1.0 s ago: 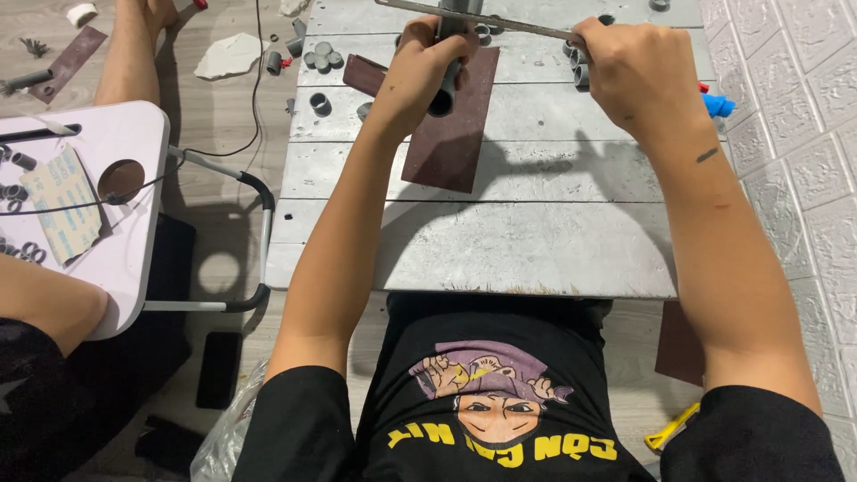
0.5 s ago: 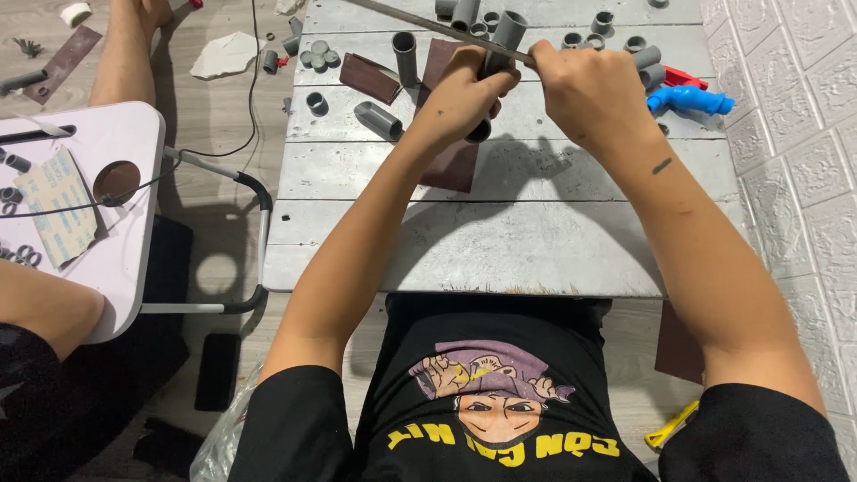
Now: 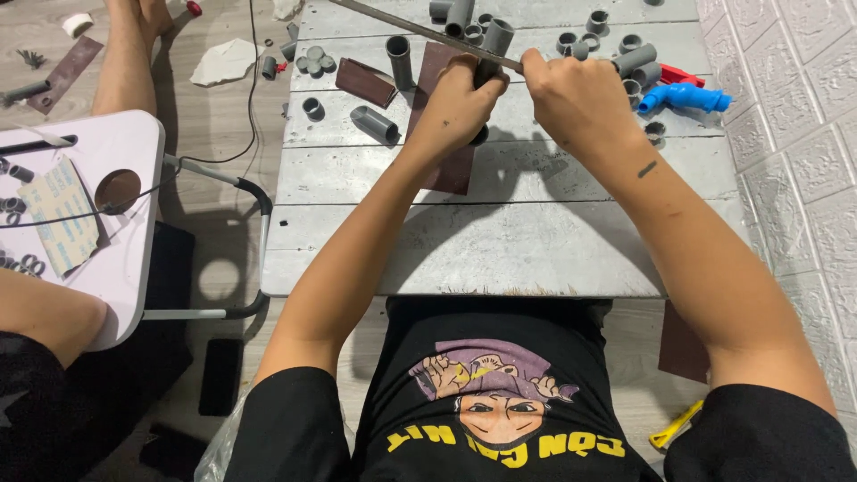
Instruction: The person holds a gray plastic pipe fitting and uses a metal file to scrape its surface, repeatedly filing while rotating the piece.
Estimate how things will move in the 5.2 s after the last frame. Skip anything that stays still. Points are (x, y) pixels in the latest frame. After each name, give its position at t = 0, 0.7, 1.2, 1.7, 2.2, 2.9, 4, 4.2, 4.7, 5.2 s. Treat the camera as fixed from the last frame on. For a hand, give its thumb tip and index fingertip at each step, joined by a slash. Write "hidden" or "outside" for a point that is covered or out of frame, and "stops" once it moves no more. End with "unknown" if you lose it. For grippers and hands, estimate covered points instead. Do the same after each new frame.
gray plastic pipe fitting: (487, 80) (490, 91) (491, 94) (491, 89) (492, 91) (473, 79) (464, 67) stops
long metal file: (431, 33) (444, 51) (445, 52) (441, 43) (432, 47) hidden outside hidden hidden hidden
left hand: (498, 83)/(481, 93) (507, 101)/(501, 107) (506, 106)/(502, 113) (509, 95)/(502, 104) (515, 98)/(512, 106) (489, 93)/(487, 91) (482, 73)/(469, 80) (481, 78)/(470, 83) (483, 80)/(472, 85) (487, 82)/(481, 82)
right hand: (567, 82)/(550, 82) (530, 94)/(543, 95) (528, 98)/(540, 101) (531, 87)/(539, 96) (529, 83)/(533, 93) (564, 48)/(550, 42) (593, 13)/(564, 3) (601, 19)/outside (588, 30)/(560, 13) (603, 7)/outside

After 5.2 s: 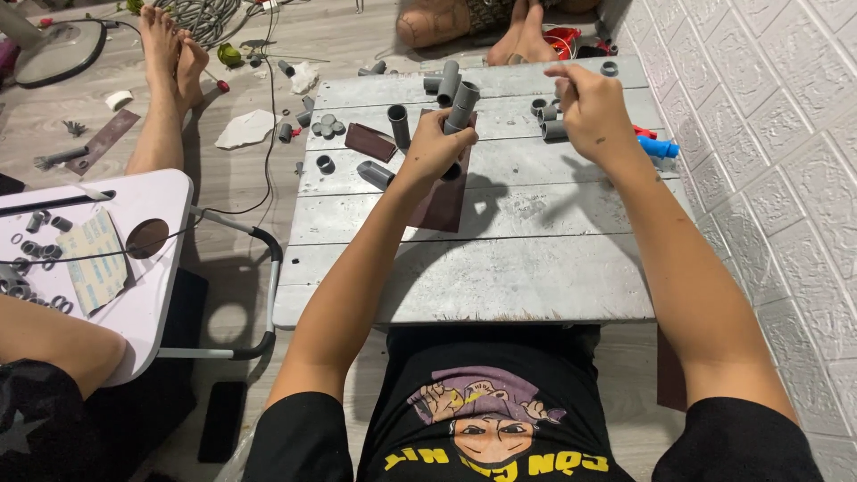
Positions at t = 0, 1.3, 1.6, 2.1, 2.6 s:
gray plastic pipe fitting: (457, 126) (463, 152) (464, 149) (471, 146) (482, 140)
long metal file: hidden (493, 96) (485, 114) (488, 110) (493, 98)
left hand: (472, 138)/(467, 138) (459, 157)/(458, 152) (484, 159)/(461, 153) (481, 156)/(470, 145) (492, 149)/(476, 140)
right hand: (563, 79)/(545, 73) (528, 148)/(537, 159) (523, 162)/(533, 171) (514, 164)/(522, 176) (513, 152)/(531, 175)

